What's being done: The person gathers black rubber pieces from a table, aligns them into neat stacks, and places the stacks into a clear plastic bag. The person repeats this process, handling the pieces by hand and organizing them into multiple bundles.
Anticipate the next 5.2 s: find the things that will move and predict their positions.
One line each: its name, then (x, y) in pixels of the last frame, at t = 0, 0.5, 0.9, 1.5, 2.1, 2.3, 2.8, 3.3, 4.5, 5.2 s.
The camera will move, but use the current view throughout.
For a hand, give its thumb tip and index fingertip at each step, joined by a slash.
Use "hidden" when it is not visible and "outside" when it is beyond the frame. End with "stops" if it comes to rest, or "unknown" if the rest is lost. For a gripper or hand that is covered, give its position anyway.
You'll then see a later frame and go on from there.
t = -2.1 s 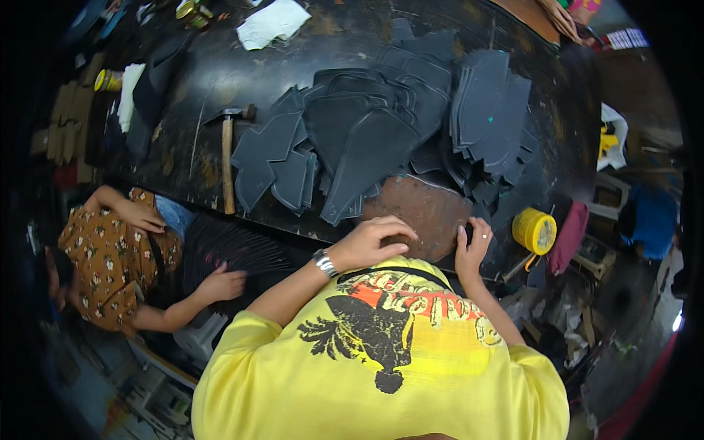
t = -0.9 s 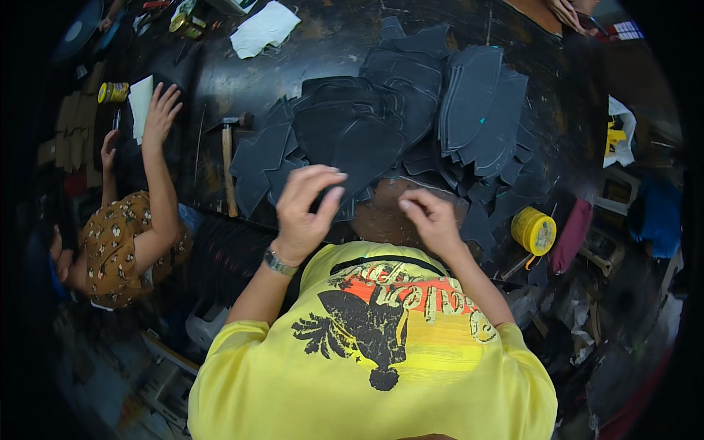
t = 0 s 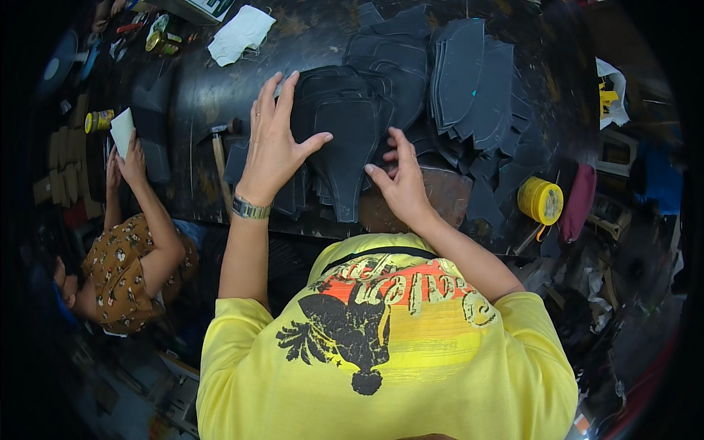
thick stack of black paddle-shaped rubber pieces: (341, 130) (347, 136) (338, 140) (338, 143) (411, 171) (440, 173) (421, 187) (442, 210) (422, 200) (401, 185)
stack of black pointed, notched rubber pieces: (280, 187) (280, 187) (280, 187) (278, 157) (290, 155) stops
left hand: (320, 132)/(293, 73) (333, 147)/(317, 77) (287, 136)/(277, 89) (287, 167)/(252, 133) (275, 151)/(256, 134) (265, 149)/(236, 129) (405, 243)/(390, 175) (404, 219)/(453, 183) (396, 225)/(400, 169) (385, 223)/(366, 170)
right hand: (369, 167)/(391, 128) (355, 135)/(381, 108) (346, 142)/(373, 105) (333, 156)/(348, 116) (406, 216)/(414, 165) (435, 219)/(439, 170) (409, 231)/(410, 202) (463, 236)/(502, 189) (444, 215)/(452, 171) (382, 52)/outside

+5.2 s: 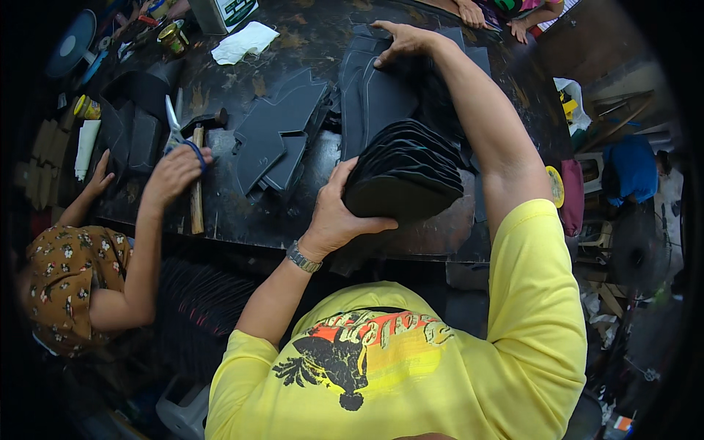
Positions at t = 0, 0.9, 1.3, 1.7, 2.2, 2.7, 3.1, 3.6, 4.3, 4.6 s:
thick stack of black paddle-shaped rubber pieces: (404, 174) (406, 193) (428, 253) (423, 265) (439, 238) (442, 206) (434, 200) (377, 207) (415, 275) (419, 274)
small bunch of black teal-backed rubber pieces: (376, 88) (396, 130) (429, 201) (418, 220) hidden hidden hidden hidden hidden hidden
left hand: (388, 224)/(363, 161) (391, 237)/(373, 171) (394, 252)/(421, 215) (386, 246)/(417, 236) (398, 242)/(438, 182) (403, 237)/(437, 160) (407, 235)/(424, 156) (360, 280)/(362, 219) (391, 294)/(392, 228) (393, 280)/(405, 226)
right hand: (374, 64)/(369, 21) (432, 143)/(415, 111) (467, 226)/(463, 208) (459, 252)/(456, 231) (478, 286)/(466, 208) (439, 247)/(481, 179) (420, 234)/(471, 176) (373, 75)/(385, 39) (381, 85)/(371, 38) (381, 71)/(374, 31)

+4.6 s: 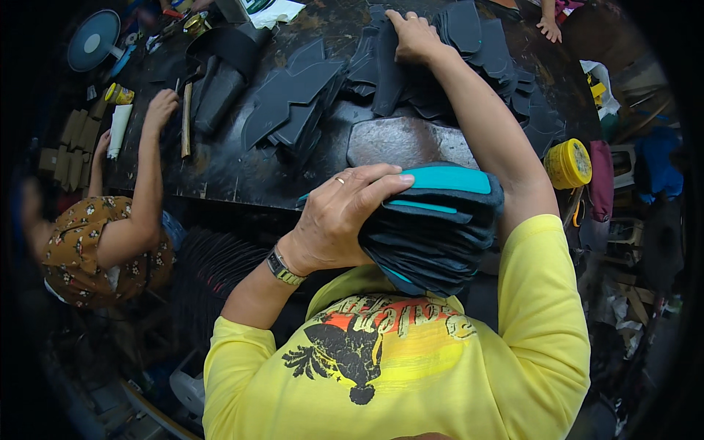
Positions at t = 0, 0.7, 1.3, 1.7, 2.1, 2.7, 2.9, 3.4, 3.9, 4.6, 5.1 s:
thick stack of black paddle-shaped rubber pieces: (429, 233) (441, 213) (441, 198) (458, 166) (459, 165) (415, 153) (396, 155) (273, 167) (403, 143) (471, 170) (506, 297)
thin bunch of black paddle-shaped rubber pieces: (391, 64) (434, 162) hidden hidden hidden hidden hidden hidden hidden hidden hidden
clear plastic bag: hidden hidden hidden hidden hidden hidden hidden hidden (505, 286) (496, 330) (508, 358)
left hand: (404, 243)/(410, 174) (410, 211)/(449, 153) (410, 212)/(454, 134) (412, 187)/(453, 110) (412, 186)/(444, 107) (392, 182)/(412, 96) (386, 162)/(383, 89) (236, 133)/(226, 99) (383, 176)/(393, 92) (432, 190)/(438, 185) (508, 310)/(497, 306)
right hand: (398, 47)/(388, 9) (487, 177)/(452, 166) (500, 165)/(481, 142) (437, 235)/(499, 156) (449, 212)/(502, 173) (467, 228)/(467, 229) (459, 232)/(459, 235) (460, 248)/(459, 249) (510, 259)/(508, 259) (442, 318)/(442, 314) (500, 339)/(508, 316)

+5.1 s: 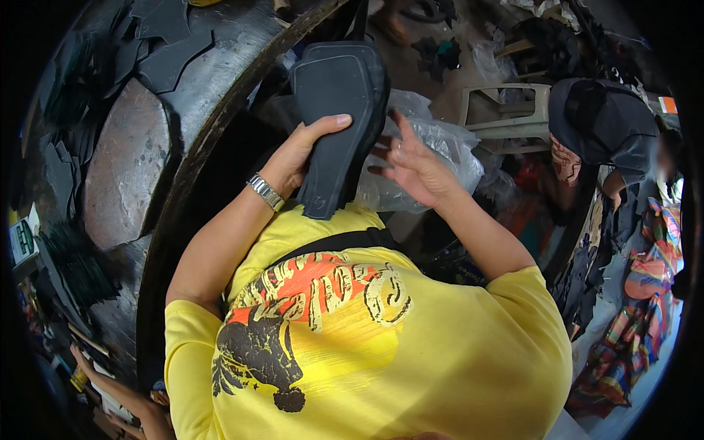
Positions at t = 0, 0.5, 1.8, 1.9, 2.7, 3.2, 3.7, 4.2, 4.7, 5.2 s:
thick stack of black paddle-shaped rubber pieces: (339, 110) (362, 104) (365, 160) (364, 161) (332, 157) (326, 198) (363, 178) (323, 137) (359, 97) (337, 154)
clear plastic bag: (435, 154) (435, 154) (267, 212) (269, 211) (251, 180) (259, 132) (301, 142) (322, 129) (343, 97) (353, 157)
left hand: (349, 120)/(354, 124) (361, 108)/(343, 104) (254, 239)/(234, 212) (255, 236)/(238, 207) (255, 186)/(257, 200) (250, 123)/(269, 135) (328, 225)/(340, 176) (369, 230)/(390, 163) (310, 182)/(305, 162) (358, 304)/(377, 295)
right hand: (387, 152)/(386, 114) (365, 126)/(368, 95) (405, 177)/(333, 152) (403, 182)/(329, 158) (362, 191)/(328, 144) (369, 220)/(304, 150) (359, 177)/(355, 141) (336, 112)/(322, 103) (379, 92)/(351, 89) (332, 111)/(314, 112)

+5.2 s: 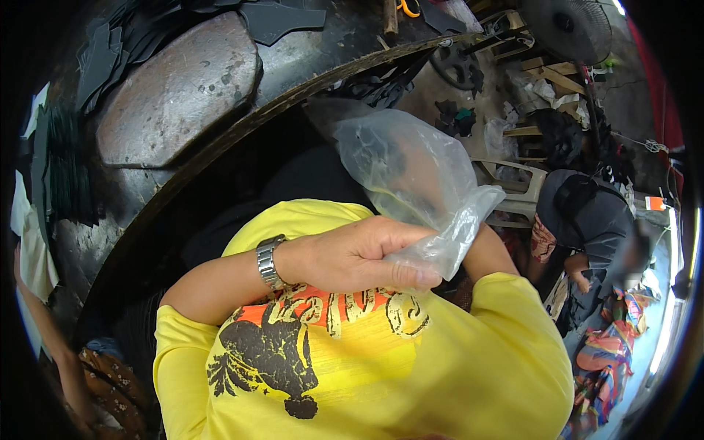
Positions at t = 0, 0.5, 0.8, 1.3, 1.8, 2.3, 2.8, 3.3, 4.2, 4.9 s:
clear plastic bag: (412, 181) (399, 179) (340, 188) (349, 207) (323, 193) (350, 196) (364, 177) (386, 183) (395, 182) (362, 162)
left hand: (435, 291)/(437, 292) (347, 257)/(390, 269) (170, 165)/(219, 156) (235, 239)/(295, 242) (256, 186)/(233, 153) (317, 172)/(325, 177) (314, 120)/(344, 128) (293, 119)/(322, 136) (283, 163)/(296, 132) outside
right hand: (404, 139)/(382, 133) (357, 163)/(356, 144) (397, 219)/(392, 191) (417, 227)/(393, 169) (366, 220)/(360, 196) (395, 209)/(385, 174) (416, 186)/(435, 153) (484, 182)/(466, 183) (399, 181)/(389, 159) outside

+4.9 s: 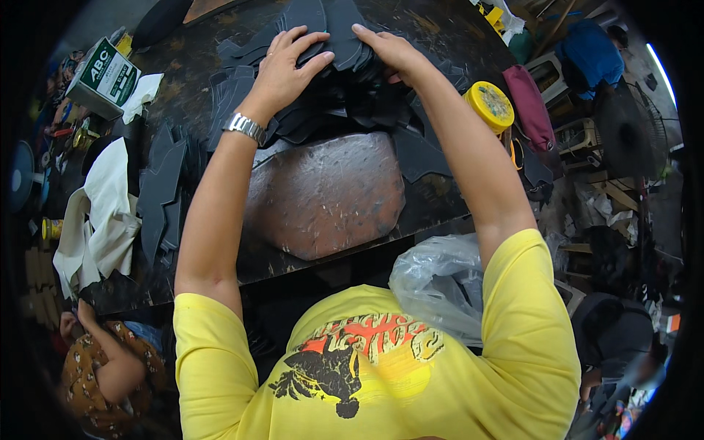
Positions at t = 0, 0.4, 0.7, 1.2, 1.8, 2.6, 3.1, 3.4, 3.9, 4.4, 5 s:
clear plastic bag: (442, 286) (442, 286) (442, 286) (442, 286) (442, 286) (442, 286) (442, 286) (449, 323) (466, 313) (469, 324) (458, 331)
stack of black oblong curved rubber pieces: (350, 42) (350, 42) (350, 42) (350, 42) (351, 52) (342, 188) (421, 207) (457, 240) (456, 312) (469, 313) (461, 314)
left hand: (327, 59)/(322, 36) (321, 56)/(318, 33) (317, 56)/(315, 33) (318, 56)/(316, 35) (314, 57)/(315, 34) (336, 205)/(289, 137) (350, 246)/(312, 209) (424, 284)/(424, 249) (456, 296)/(458, 282) (464, 309)/(477, 281) (447, 344)/(465, 320)
right hand: (352, 29)/(371, 38) (345, 35)/(367, 38) (336, 46)/(371, 45) (355, 34)/(367, 65) (341, 40)/(342, 45) (394, 215)/(367, 138) (413, 214)/(419, 144) (468, 324)/(445, 263) (465, 334)/(472, 285) (463, 297)/(467, 261) (456, 285)/(451, 265)

